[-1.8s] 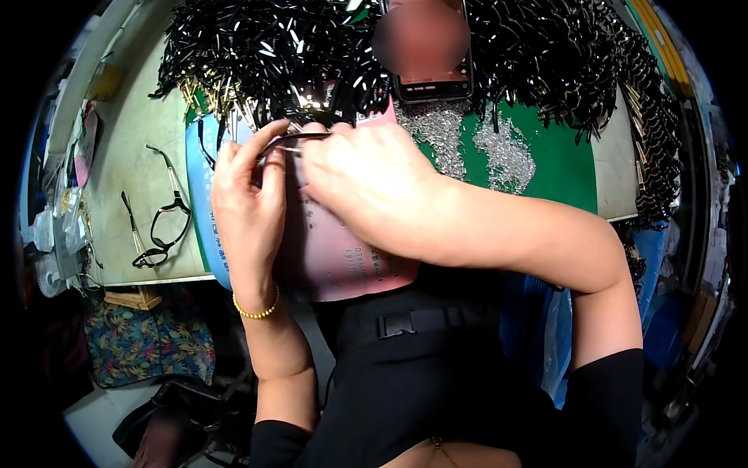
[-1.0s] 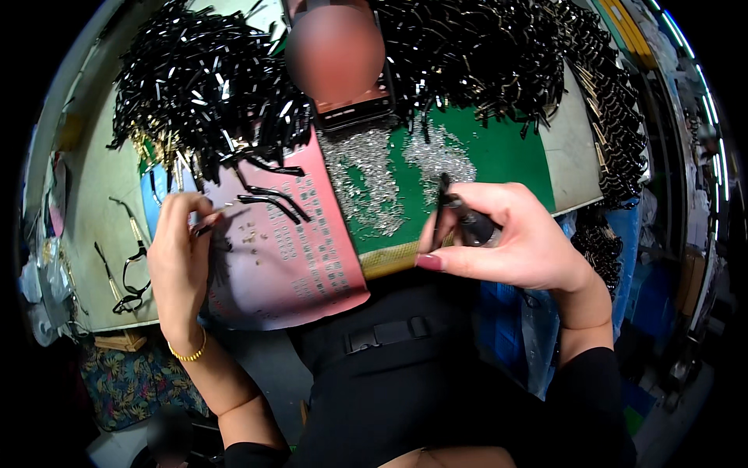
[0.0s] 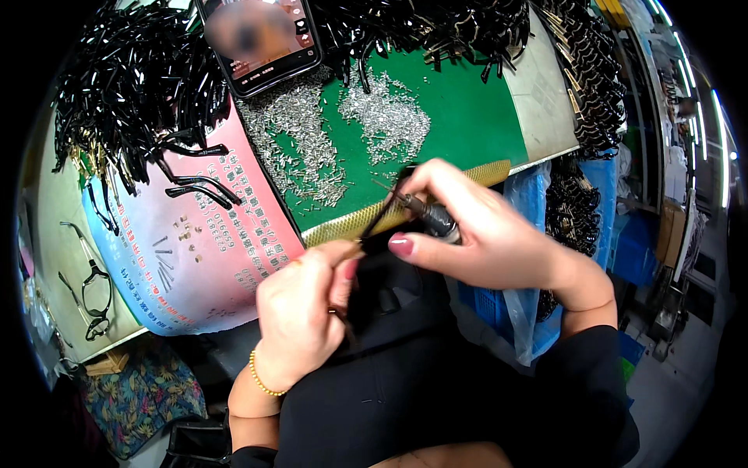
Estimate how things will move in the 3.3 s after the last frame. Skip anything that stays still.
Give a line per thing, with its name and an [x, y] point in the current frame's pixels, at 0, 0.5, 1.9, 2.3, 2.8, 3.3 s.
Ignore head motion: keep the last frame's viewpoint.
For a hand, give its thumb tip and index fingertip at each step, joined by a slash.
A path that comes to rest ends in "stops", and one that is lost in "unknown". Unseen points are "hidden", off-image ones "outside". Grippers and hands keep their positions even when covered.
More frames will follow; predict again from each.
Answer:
small black electric screwdriver: [435, 219] hidden hidden outside [367, 263] [430, 189]
black eyeglass frame front: hidden hidden hidden hidden [278, 261] [271, 240]
black and gold temple arm: [346, 328] [340, 318] [127, 245] [135, 245] [164, 341] [256, 211]
black and gold temple arm: [380, 216] [326, 179] [203, 158] [122, 161] [201, 132] [296, 114]
left hand: [348, 260]/[351, 248] [323, 226]/[322, 208] [157, 180]/[171, 159] [150, 180]/[162, 152] [151, 257]/[150, 217] [246, 175]/[258, 158]
right hand: [402, 239]/[402, 197] [432, 199]/[394, 173] [444, 100]/[448, 66] outside [332, 312]/[330, 285] [429, 213]/[378, 184]

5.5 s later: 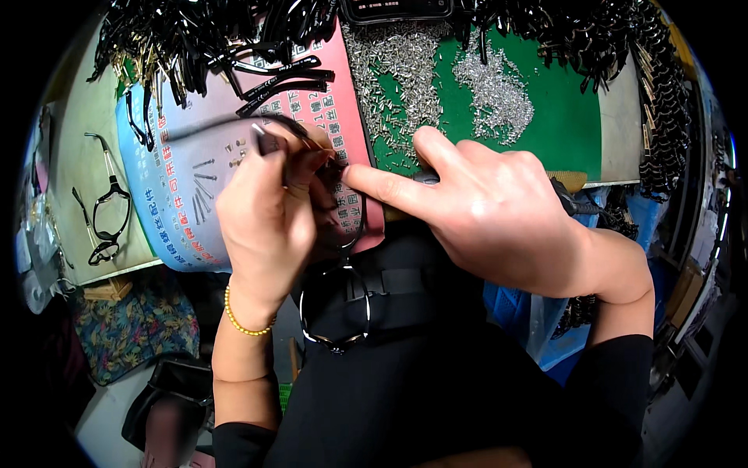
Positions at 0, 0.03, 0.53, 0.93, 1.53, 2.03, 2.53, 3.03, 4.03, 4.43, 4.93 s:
small black electric screwdriver: [425, 178] [425, 179] [422, 173] [552, 178] [520, 176] [511, 174] [504, 171] [522, 178] [560, 193] [541, 183] [550, 47]
black eyeglass frame front: [342, 260] [342, 261] [341, 260] [341, 258] [321, 156] [321, 156] [317, 134] [315, 116] [323, 112] [322, 113] [268, 284]
black and gold temple arm: [267, 140] [266, 140] [266, 135] [280, 126] [110, 132] [187, 208] [303, 329] [280, 291] [301, 303] [300, 304] [198, 438]
black and gold temple arm: [275, 119] [274, 118] [256, 96] [275, 87] [226, 8] [226, 8] outside outside outside outside hidden
left hand: [308, 167]/[311, 159] [308, 167]/[311, 158] [312, 150]/[309, 149] [310, 150]/[312, 143] [158, 100]/[167, 57] [215, 208]/[212, 198] [346, 257]/[324, 264] [330, 230]/[314, 233] [342, 236]/[331, 223] [321, 230]/[316, 231] [296, 323]/[260, 292]
right hand: [442, 192]/[370, 173] [442, 191]/[370, 172] [429, 191]/[357, 165] [407, 180]/[364, 136] [499, 188]/[463, 151] [497, 187]/[460, 152] [500, 185]/[447, 141] [442, 222]/[367, 194] [433, 221]/[365, 204] [399, 209]/[362, 184] [525, 47]/[529, 30]

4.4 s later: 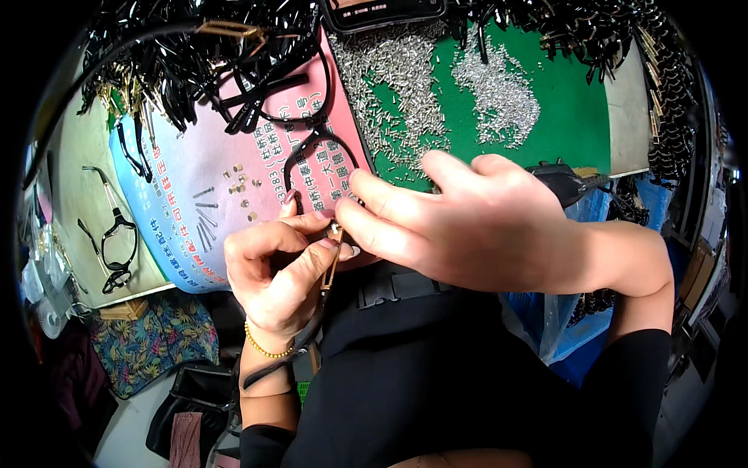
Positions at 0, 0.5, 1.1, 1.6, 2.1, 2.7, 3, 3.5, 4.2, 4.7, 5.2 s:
small black electric screwdriver: [552, 185] [552, 35] [622, 64] [614, 170] [587, 168] [603, 200] [585, 203] [570, 214] [568, 223] [542, 203] [516, 186]
black eyeglass frame front: [316, 129] [277, 333] [145, 271] [115, 250] stops
black and gold temple arm: [313, 322] [228, 466] hidden hidden hidden hidden hidden hidden hidden hidden hidden
black and gold temple arm: hidden hidden hidden [576, 152] [567, 149] [579, 189] [542, 190] [519, 206] [517, 214] [404, 102] [370, 123]
left hand: [329, 245]/[323, 250] [309, 355]/[270, 338] [112, 200]/[80, 206] [162, 129]/[149, 144] [165, 128]/[161, 101] [145, 160]/[145, 145] [387, 234]/[408, 194] [449, 236]/[460, 196] [463, 247]/[467, 239] [409, 186]/[410, 144] [390, 199]/[398, 176]
right hand: [406, 220]/[365, 198] [526, 37]/[528, 18] [595, 47]/[596, 44] [564, 161]/[561, 145] [548, 170]/[546, 154] [551, 200]/[560, 187] [527, 205]/[536, 186] [513, 226]/[521, 207] [511, 236]/[517, 223] [535, 194]/[508, 158] [510, 196]/[475, 148]

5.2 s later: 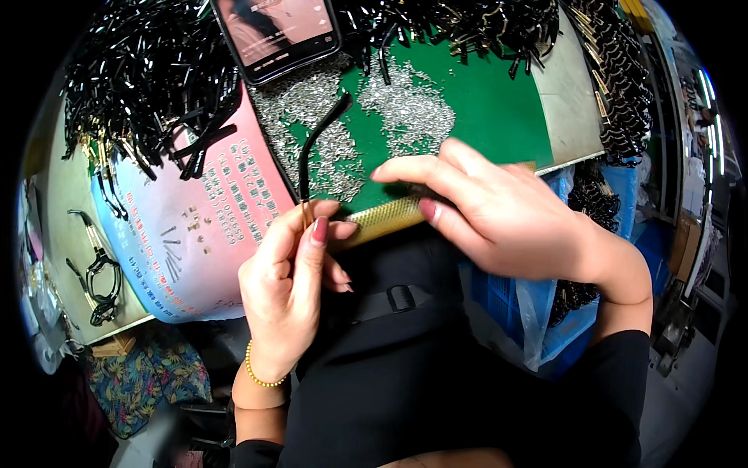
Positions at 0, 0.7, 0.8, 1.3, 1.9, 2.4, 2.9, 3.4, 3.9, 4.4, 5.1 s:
small black electric screwdriver: [430, 195] [411, 231] [386, 231] [222, 158] [414, 203] [433, 206] [436, 203] [442, 201] [447, 195] stops
black and gold temple arm: [305, 158] [361, 158] [319, 155] [131, 168] [152, 186] [173, 202] [166, 222] stops
black and gold temple arm: hidden hidden hidden hidden [356, 210] [378, 210] [384, 204] [388, 204] hidden hidden hidden
black and gold temple arm: hidden hidden hidden hidden hidden hidden hidden hidden [73, 233] [127, 198] [129, 189]
left hand: [315, 225]/[326, 203] [331, 229]/[326, 199] [295, 234]/[281, 197] [128, 178]/[129, 163] [146, 164]/[149, 107] [137, 176]/[153, 113] [163, 127]/[147, 127] [124, 185]/[120, 183] [95, 187]/[95, 168] [132, 197]/[132, 167] [139, 187]/[131, 181]
right hand: [428, 207]/[381, 167] [391, 252]/[369, 193] [383, 246]/[353, 193] [265, 167]/[248, 145] [387, 227]/[384, 201] [406, 231]/[402, 207] [407, 228]/[403, 205] [407, 227]/[406, 207] [407, 224]/[421, 209] stops

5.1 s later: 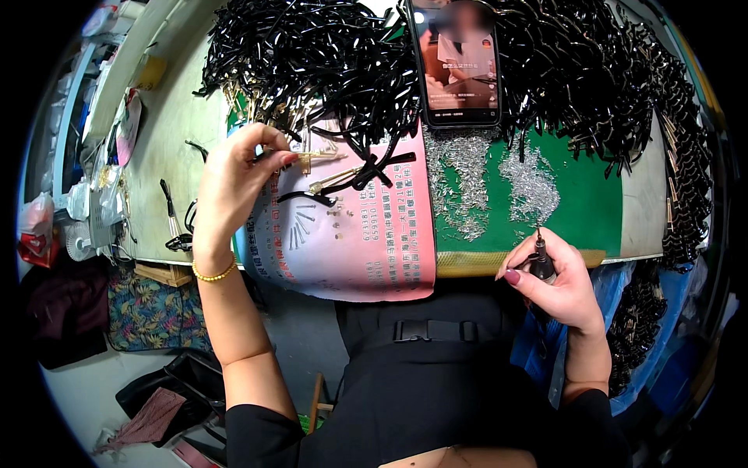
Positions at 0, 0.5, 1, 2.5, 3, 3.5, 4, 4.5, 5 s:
small black electric screwdriver: [541, 262] [540, 263] [554, 255] hidden hidden hidden [517, 270] [512, 280] [566, 10]
black and gold temple arm: hidden hidden [535, 242] [462, 207] [457, 201] [456, 198] [468, 194] [385, 154] [301, 122]
black and gold temple arm: [275, 152] [270, 163] [360, 290] [410, 273] [399, 267] [394, 270] [400, 265] [342, 222] [288, 180]
left hand: [285, 155]/[280, 147] [261, 152]/[277, 136] [439, 253]/[431, 234] [466, 254]/[471, 252] [458, 247]/[462, 234] [453, 245]/[459, 234] [454, 248]/[462, 226] [419, 223]/[428, 202] [330, 160]/[339, 146]
right hand: [506, 274]/[518, 267] [504, 272]/[516, 266] [514, 242]/[523, 239] [553, 261]/[532, 230] [550, 261]/[531, 228] [548, 262]/[526, 230] [508, 278]/[484, 232] [501, 295]/[508, 234] [574, 31]/[584, 36]

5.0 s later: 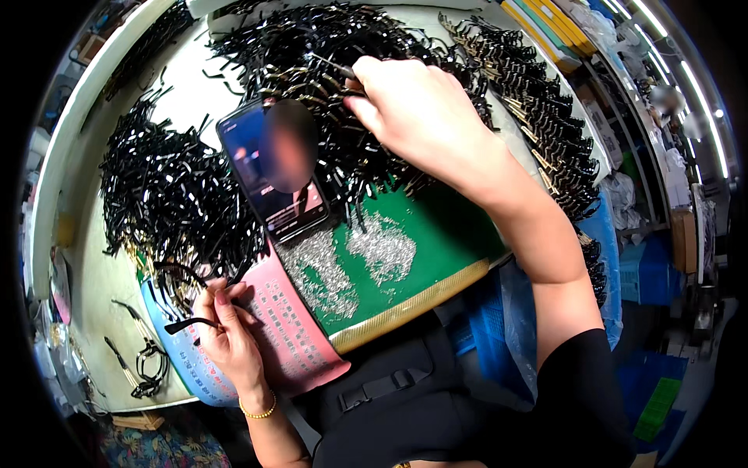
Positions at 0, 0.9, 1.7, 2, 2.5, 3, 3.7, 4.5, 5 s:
small black electric screwdriver: [351, 75] [409, 339] [405, 291] [404, 307] [366, 316] [362, 318] [355, 320] [394, 307] [386, 310]
black eyeglass frame front: hidden [307, 342] [303, 333] [320, 368] [321, 375] [324, 376] [322, 378] [279, 325] [279, 325]
black and gold temple arm: [187, 271] [259, 283] [175, 302] [241, 286] [255, 302] [255, 300] [254, 298] [211, 256] [211, 256]
black and gold temple arm: [196, 322] [286, 381] [187, 338] [236, 309] [253, 320] [254, 333] [256, 320] [222, 365] [205, 388]
left hand: [219, 295]/[222, 279] [271, 320]/[272, 304] [215, 303]/[218, 282] [270, 309]/[273, 295] [285, 319]/[289, 312] [285, 322]/[293, 318] [287, 317]/[291, 312] [207, 289]/[198, 259] [228, 374]/[222, 361]
right hand: [362, 93]/[376, 89] [400, 357]/[386, 329] [414, 303]/[360, 290] [400, 323]/[345, 310] [381, 326]/[326, 326] [376, 326]/[326, 325] [364, 322]/[316, 321] [397, 314]/[354, 310] [397, 314]/[343, 312]

